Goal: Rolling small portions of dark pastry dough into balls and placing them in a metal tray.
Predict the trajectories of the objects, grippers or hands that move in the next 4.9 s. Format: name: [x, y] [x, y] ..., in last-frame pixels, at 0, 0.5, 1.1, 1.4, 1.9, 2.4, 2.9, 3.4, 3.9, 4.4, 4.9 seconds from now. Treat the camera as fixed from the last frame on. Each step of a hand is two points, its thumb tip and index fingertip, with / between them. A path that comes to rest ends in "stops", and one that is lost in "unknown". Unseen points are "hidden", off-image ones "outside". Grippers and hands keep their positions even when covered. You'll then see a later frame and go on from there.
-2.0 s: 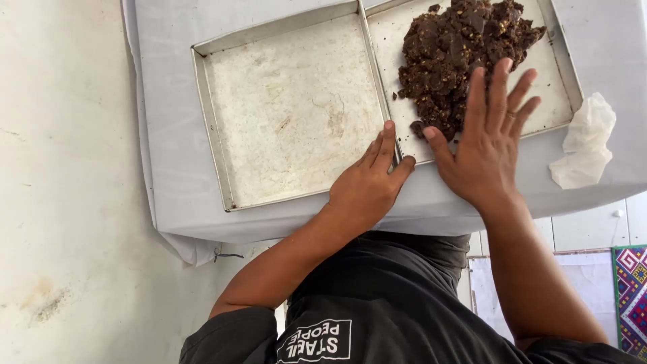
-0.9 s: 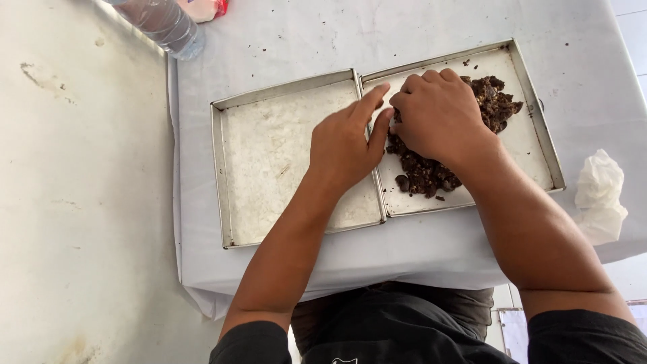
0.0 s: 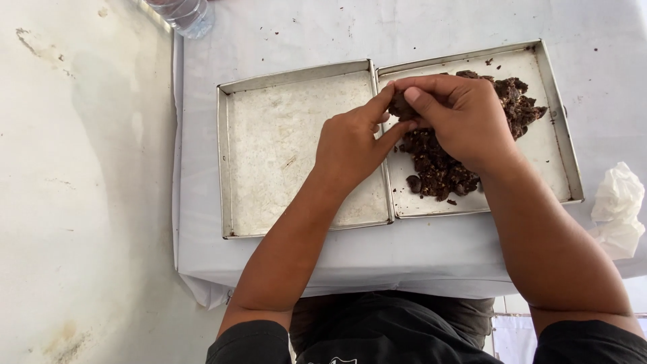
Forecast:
small dark dough ball: [402, 105] [402, 95] [417, 98] [417, 94] [428, 71] [439, 83] [534, 33] [400, 100] hidden hidden hidden
left hand: [408, 124]/[398, 77] [397, 110]/[390, 86] [404, 111]/[407, 93] [399, 103]/[408, 89] [398, 97]/[401, 61] [326, 70]/[379, 55] [326, 74]/[383, 59] [335, 74]/[383, 61] [289, 84]/[358, 55] [286, 87]/[359, 70] [254, 95]/[322, 51]
right hand: [411, 91]/[397, 85] [410, 100]/[399, 78] [419, 105]/[420, 87] [426, 93]/[420, 74] [427, 73]/[433, 62] [462, 57]/[440, 70] [570, 28]/[532, 49] [393, 101]/[395, 89] [335, 194]/[333, 124] [341, 182]/[337, 117] [335, 198]/[324, 144]

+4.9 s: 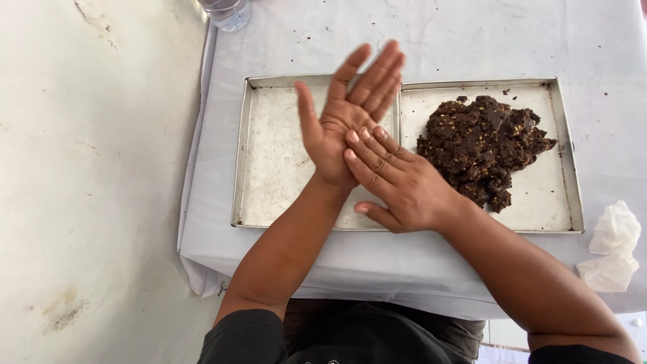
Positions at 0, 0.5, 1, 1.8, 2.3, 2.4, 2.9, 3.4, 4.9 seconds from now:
small dark dough ball: hidden [371, 124] [386, 127] [366, 136] [354, 142] [357, 142] [370, 145] [383, 148] [412, 132]
left hand: [297, 88]/[368, 56] [308, 87]/[376, 56] [330, 83]/[401, 58] [292, 92]/[365, 42] [284, 93]/[343, 38] [311, 88]/[377, 56] [308, 85]/[381, 59] [329, 87]/[406, 63] [348, 89]/[386, 67]
right hand: [357, 197]/[352, 145] [382, 158]/[383, 107] [395, 155]/[396, 108] [368, 174]/[359, 138] [365, 185]/[354, 147] [366, 178]/[357, 132] [368, 179]/[358, 145] [388, 142]/[384, 138] [488, 124]/[496, 107]

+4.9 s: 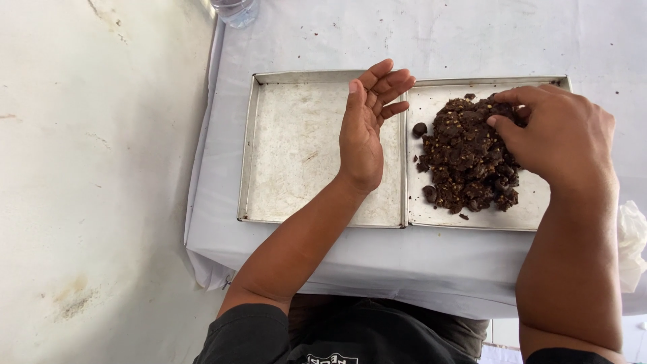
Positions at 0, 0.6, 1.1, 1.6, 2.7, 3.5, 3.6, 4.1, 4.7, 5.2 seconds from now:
small dark dough ball: hidden hidden [519, 103] [536, 115] hidden hidden [436, 101] [441, 98] [448, 107] [444, 109]
left hand: [354, 84]/[392, 63] [359, 87]/[397, 65] [360, 90]/[399, 71] [376, 96]/[407, 77] [358, 77]/[410, 69] [430, 112]/[437, 95] [430, 112]/[431, 98] [434, 116]/[434, 101] [437, 123]/[439, 113] [448, 129]/[446, 121]
right hand: [494, 122]/[503, 105] [491, 122]/[506, 105] [509, 111]/[512, 97] [524, 122]/[534, 115] [388, 129]/[382, 121] [442, 104]/[442, 98] [444, 104]/[444, 95] [451, 100]/[453, 87] [450, 106]/[454, 94] [456, 106]/[447, 97]

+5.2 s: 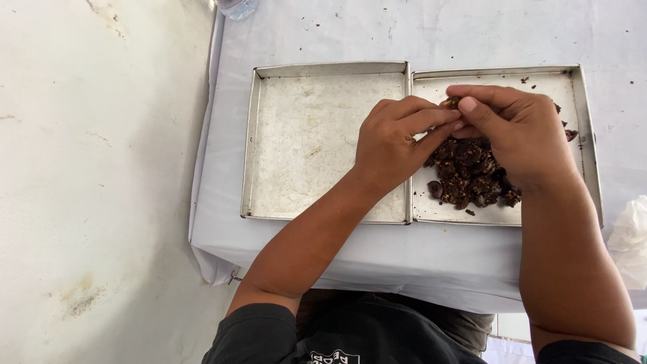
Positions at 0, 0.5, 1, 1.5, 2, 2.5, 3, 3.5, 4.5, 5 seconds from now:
small dark dough ball: [452, 104] hidden hidden hidden hidden hidden hidden hidden [387, 129] [391, 131]
left hand: [456, 125]/[455, 117] [369, 67]/[417, 60] [354, 89]/[426, 48] [362, 95]/[413, 49] [403, 186]/[377, 125] [415, 123]/[470, 89] [399, 99]/[464, 93] [386, 107]/[440, 91] [361, 87]/[391, 90] [367, 88]/[394, 92]
right hand: [465, 100]/[455, 91] [405, 134]/[390, 121] [390, 178]/[374, 131] [385, 171]/[365, 122] [409, 169]/[382, 113] [411, 150]/[387, 98] [421, 122]/[413, 66] [391, 165]/[373, 101] outside/[145, 332] outside/[189, 351]

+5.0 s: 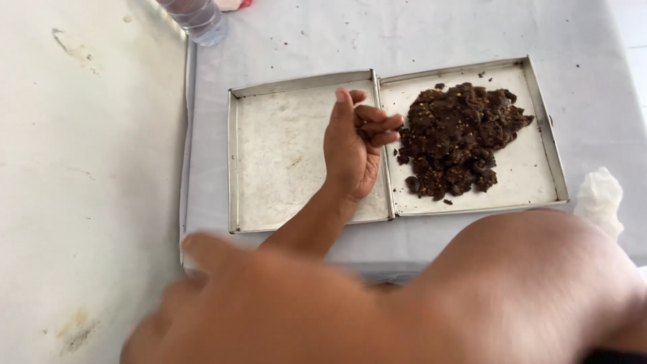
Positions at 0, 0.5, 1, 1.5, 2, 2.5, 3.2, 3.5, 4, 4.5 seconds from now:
small dark dough ball: [364, 132] [338, 126] [358, 132] [360, 129] [355, 135] [353, 137] [352, 140] [354, 139] [356, 135] [342, 131]
left hand: [336, 95]/[363, 96] [293, 94]/[338, 75] [308, 90]/[363, 80] [311, 93]/[364, 79] [314, 89]/[365, 81] [321, 92]/[376, 90] [315, 96]/[377, 80] [315, 94]/[375, 80] [328, 91]/[381, 75] [288, 96]/[340, 79]
right hand: outside/[191, 353] [381, 126]/[361, 120] [359, 139]/[359, 122] [362, 137]/[365, 120] [359, 198]/[387, 177] [349, 203]/[384, 176] [344, 208]/[379, 180] [344, 207]/[377, 180] [343, 206]/[375, 179] [381, 158]/[369, 149]

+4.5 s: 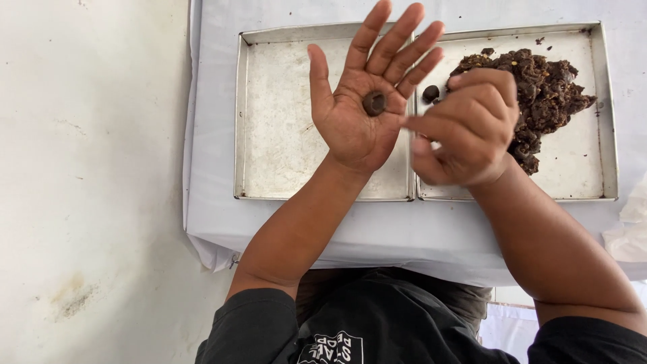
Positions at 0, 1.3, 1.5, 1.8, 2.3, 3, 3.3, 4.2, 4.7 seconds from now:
small dark dough ball: [375, 102] [464, 56] [455, 58] [449, 59] [412, 58] [394, 45] [300, 39] [386, 62] [397, 48]
left hand: [312, 51]/[383, 32] [439, 76]/[435, 61] [444, 80]/[441, 53] [444, 81]/[440, 55] [423, 76]/[394, 51] [398, 67]/[382, 45] [289, 62]/[292, 26] [382, 69]/[385, 52] [394, 47]/[397, 39]
right hand: [424, 142]/[407, 128] [486, 68]/[477, 58] [471, 75]/[466, 65] [463, 72]/[462, 61] [465, 67]/[482, 22] [460, 70]/[479, 26] [463, 72]/[480, 34] [477, 72]/[462, 82] [466, 86]/[455, 92]

